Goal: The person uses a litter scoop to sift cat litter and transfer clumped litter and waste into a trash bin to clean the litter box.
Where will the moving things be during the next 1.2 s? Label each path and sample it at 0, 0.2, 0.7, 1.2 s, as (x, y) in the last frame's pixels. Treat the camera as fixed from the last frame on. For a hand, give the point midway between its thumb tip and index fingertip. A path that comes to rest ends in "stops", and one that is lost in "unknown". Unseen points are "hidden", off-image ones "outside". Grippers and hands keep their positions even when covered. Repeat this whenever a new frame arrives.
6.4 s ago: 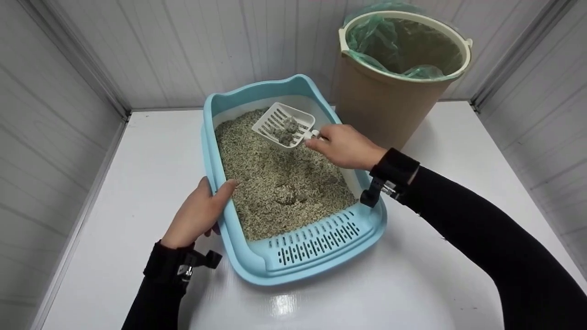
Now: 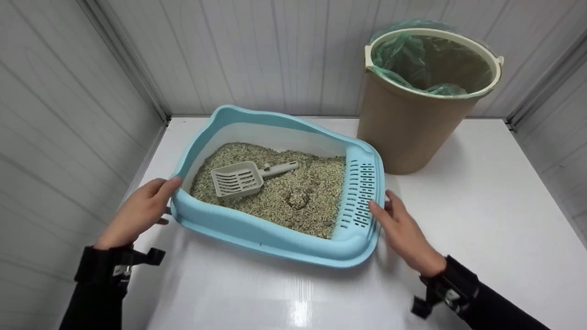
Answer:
blue litter box: (277, 188) (276, 186) (266, 179) (265, 179)
left hand: (174, 176) (170, 162) (182, 209) (173, 140)
right hand: (377, 192) (360, 222) (357, 183) (341, 186)

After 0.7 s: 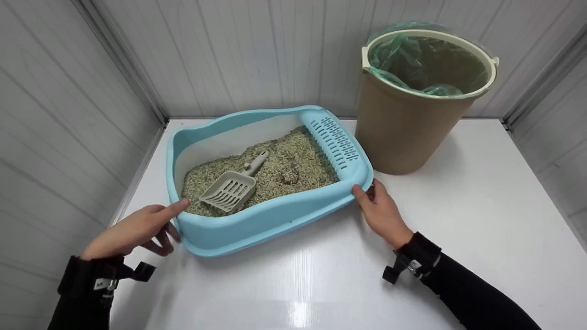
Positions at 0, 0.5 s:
left hand: (181, 211) (170, 142)
right hand: (354, 182) (339, 185)

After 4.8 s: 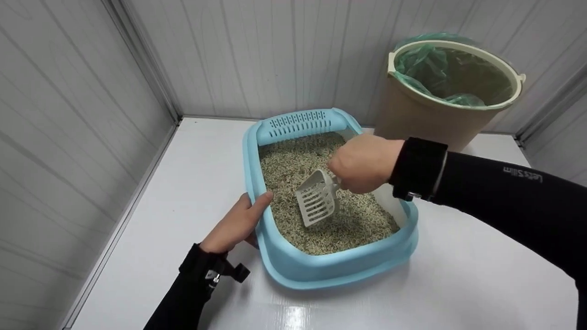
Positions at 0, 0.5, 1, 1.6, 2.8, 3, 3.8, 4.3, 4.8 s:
white slotted litter scoop: (316, 197) (299, 218) (283, 218) (272, 182) (275, 165) (277, 170) (310, 147) (312, 146) (320, 139)
small litter clumps: hidden hidden hidden hidden hidden hidden (306, 146) (308, 145) (315, 138)
right hand: (347, 178) (309, 212) (294, 220) (279, 189) (287, 181) (287, 186) (320, 173) (324, 170) (331, 167)

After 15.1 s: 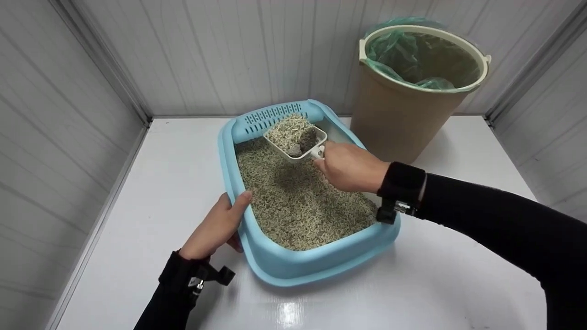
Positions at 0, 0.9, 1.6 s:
white slotted litter scoop: (296, 138) (308, 134) (312, 133)
round dark litter clump: (308, 139) (317, 135) (323, 130)
right hand: (319, 159) (328, 158) (331, 155)

